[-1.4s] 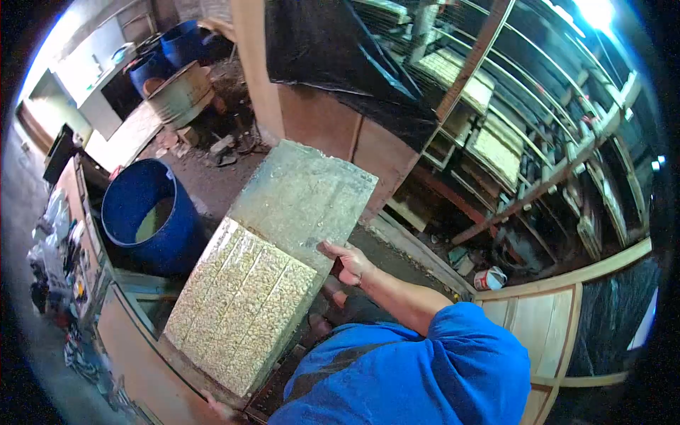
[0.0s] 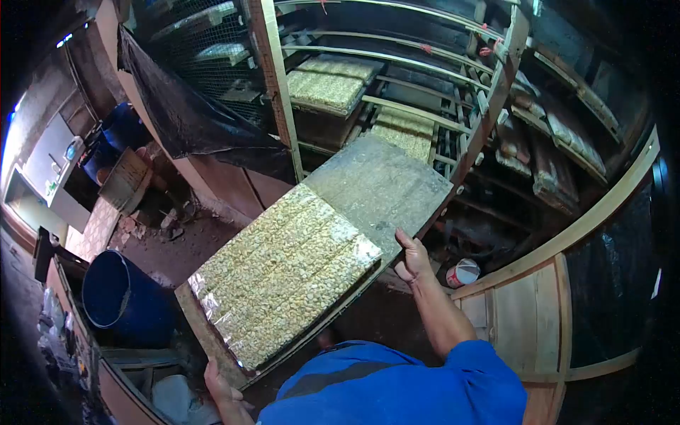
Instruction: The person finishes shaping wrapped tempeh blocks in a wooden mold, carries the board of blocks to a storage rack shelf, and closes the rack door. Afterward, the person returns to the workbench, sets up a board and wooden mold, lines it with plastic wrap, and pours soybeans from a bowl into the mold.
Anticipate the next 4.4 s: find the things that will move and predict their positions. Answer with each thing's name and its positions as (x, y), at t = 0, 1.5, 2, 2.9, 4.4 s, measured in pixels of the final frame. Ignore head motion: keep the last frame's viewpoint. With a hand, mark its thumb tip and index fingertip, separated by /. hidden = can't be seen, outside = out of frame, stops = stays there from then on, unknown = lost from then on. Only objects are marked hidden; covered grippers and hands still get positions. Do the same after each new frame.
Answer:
board of wrapped tempeh blocks: (313, 255) (306, 243) (300, 245) (276, 263) (287, 240)
left hand: (209, 357)/(218, 349) (218, 358)/(226, 352) (222, 361)/(230, 353) (235, 372)/(237, 392) (199, 323)/(205, 316)
right hand: (397, 229)/(391, 225) (391, 204)/(380, 204) (393, 190)/(379, 189) (272, 398)/(271, 370) (282, 387)/(281, 360)

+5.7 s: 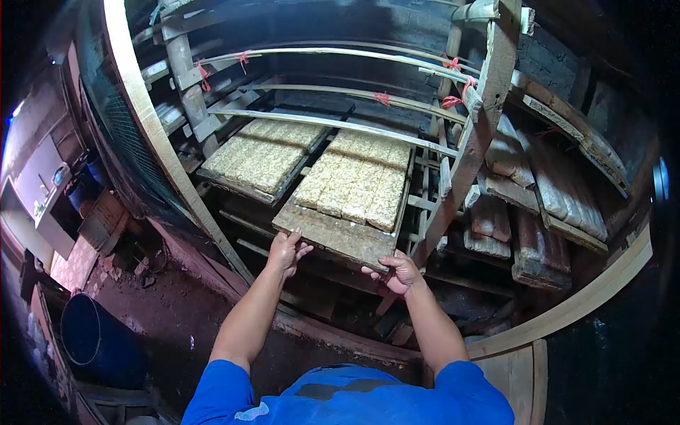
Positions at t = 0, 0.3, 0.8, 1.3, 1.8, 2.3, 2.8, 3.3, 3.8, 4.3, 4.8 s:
wood-framed mesh rack door: (552, 377) (552, 377) (552, 377) (552, 377) (552, 377) (552, 377) (542, 411) (542, 409) outside outside outside
left hand: (299, 226)/(295, 234) (302, 213)/(298, 219) (309, 200)/(305, 211) (255, 349)/(254, 352) (222, 417)/(224, 417) (213, 377)/(220, 386) (240, 406)/(237, 411) (241, 417)/(237, 423) (230, 390)/(230, 392) (200, 355)/(202, 356) (239, 376)/(235, 376)
right hand: (380, 257)/(371, 245) (382, 242)/(373, 233) (385, 226)/(376, 219) (400, 240)/(391, 237) (388, 406)/(391, 411) (466, 406)/(480, 404) (531, 410)/(554, 407) (533, 411)/(553, 408) (509, 422)/(535, 417) unknown

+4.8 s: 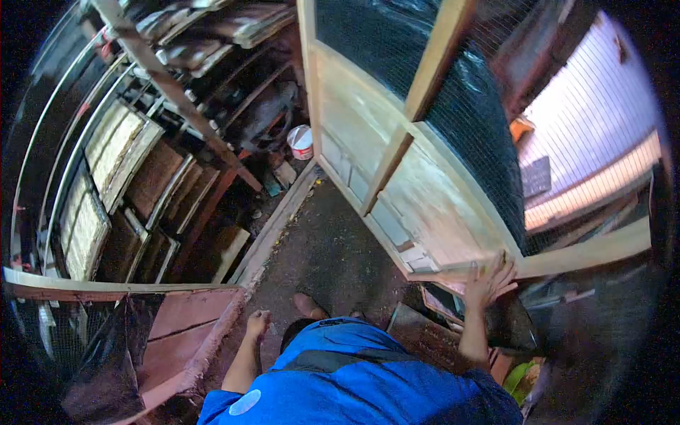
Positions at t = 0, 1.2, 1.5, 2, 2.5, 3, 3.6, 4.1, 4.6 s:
wood-framed mesh rack door: (414, 133) (449, 262) (269, 218) (224, 179) (230, 158) (255, 142) outside outside hidden
white-speckled wooden plank board: (425, 335) (425, 335) (425, 335) (425, 335) (425, 335) (437, 342) (397, 350) (409, 377) outside
left hand: (269, 311)/(269, 315) (327, 349)/(329, 335) (236, 333)/(253, 329) (161, 296)/(182, 286) (158, 291)/(173, 285) (263, 286)/(269, 283) (409, 401)/(458, 391) outside/(438, 417) outside
right hand: (475, 263)/(502, 251) (363, 375)/(387, 360) (340, 370)/(356, 348) (402, 394)/(426, 394) (451, 396)/(475, 404) (450, 400)/(473, 399) (434, 411)/(443, 406) outside (344, 424)/(345, 414)

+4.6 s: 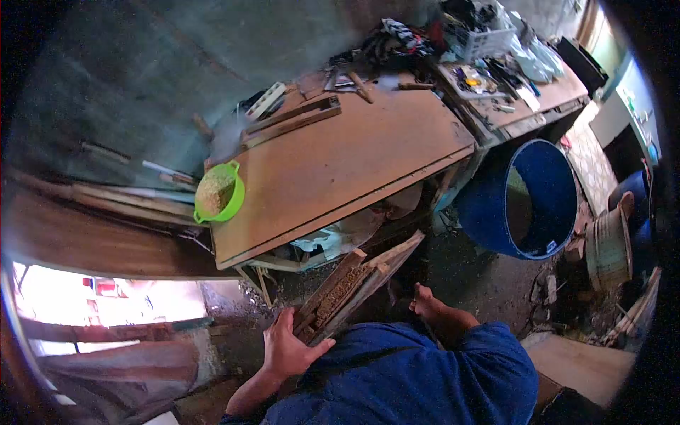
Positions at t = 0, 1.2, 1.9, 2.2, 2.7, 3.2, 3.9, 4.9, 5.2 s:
white-speckled wooden plank board: (354, 287) (374, 217) (368, 203) (372, 197) (367, 193) stops
left hand: (331, 340)/(298, 310) (246, 258)/(255, 253) (251, 262)/(261, 261) (267, 260)/(265, 260) (263, 247)/(245, 254) (262, 250)/(242, 254) (354, 206)/(329, 182) (325, 158)/(299, 147) (423, 157)/(407, 130)
right hand: (407, 289)/(401, 295) (478, 228)/(463, 220) (465, 197)/(456, 210) (459, 198)/(449, 210) (455, 196)/(443, 206) (456, 197)/(447, 210) (463, 294)/(460, 297) (465, 311)/(459, 311) (474, 301)/(467, 308)

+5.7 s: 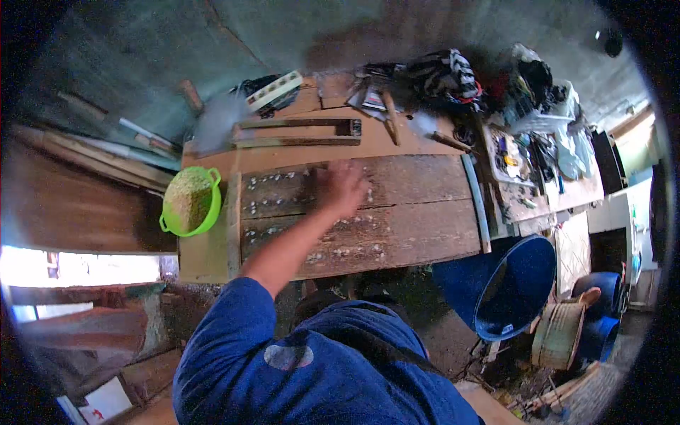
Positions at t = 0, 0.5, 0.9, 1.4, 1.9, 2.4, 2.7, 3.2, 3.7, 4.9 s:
rectangular wooden mold: (297, 133) (297, 133) (297, 133) (297, 133) (297, 131) (304, 130) (325, 177) (317, 189) stops
left hand: (362, 190)/(357, 171) (288, 272)/(278, 245) (285, 290)/(273, 270) (246, 281)/(227, 267) (246, 258)/(227, 253) (246, 261)/(230, 253) (247, 260)/(231, 255) (244, 241)/(221, 220) (254, 227)/(233, 201) (245, 229)/(225, 205)
right hand: (417, 335)/(411, 340) (418, 316)/(415, 304) (412, 304)/(413, 299) (370, 208)/(368, 198) (333, 142)/(332, 136) (352, 152)/(347, 139) (383, 191)/(375, 180) (367, 198)/(369, 176) (384, 196)/(398, 182) (238, 142)/(240, 124)

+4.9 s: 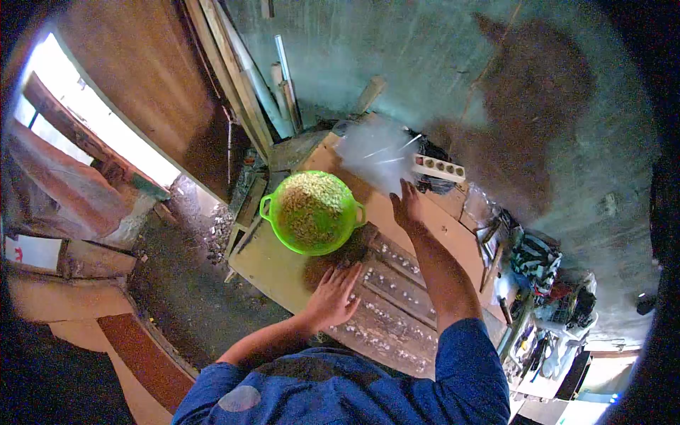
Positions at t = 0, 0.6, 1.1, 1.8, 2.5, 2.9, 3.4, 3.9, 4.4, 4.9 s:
clear plastic wrap sheet: (377, 152) (374, 149) (389, 146) (535, 235) (505, 389) (475, 388) (454, 399) (487, 391) (493, 379) (482, 393)
left hand: (357, 298)/(356, 264) (361, 293)/(358, 257) (361, 294)/(356, 257) (377, 300)/(369, 260) (449, 357)/(449, 356) (466, 372)/(460, 372) (440, 407)/(433, 409) (428, 390)/(429, 370) (434, 379)/(443, 363) (434, 384)/(447, 364)
right hand: (391, 194)/(402, 177) (372, 172)/(375, 163) (419, 130)/(420, 126) (559, 232)/(559, 222) (517, 391)/(518, 388) (484, 372)/(468, 361) (461, 356)/(444, 345) (496, 372)/(506, 357) (493, 377)/(510, 362) (480, 384)/(506, 366)

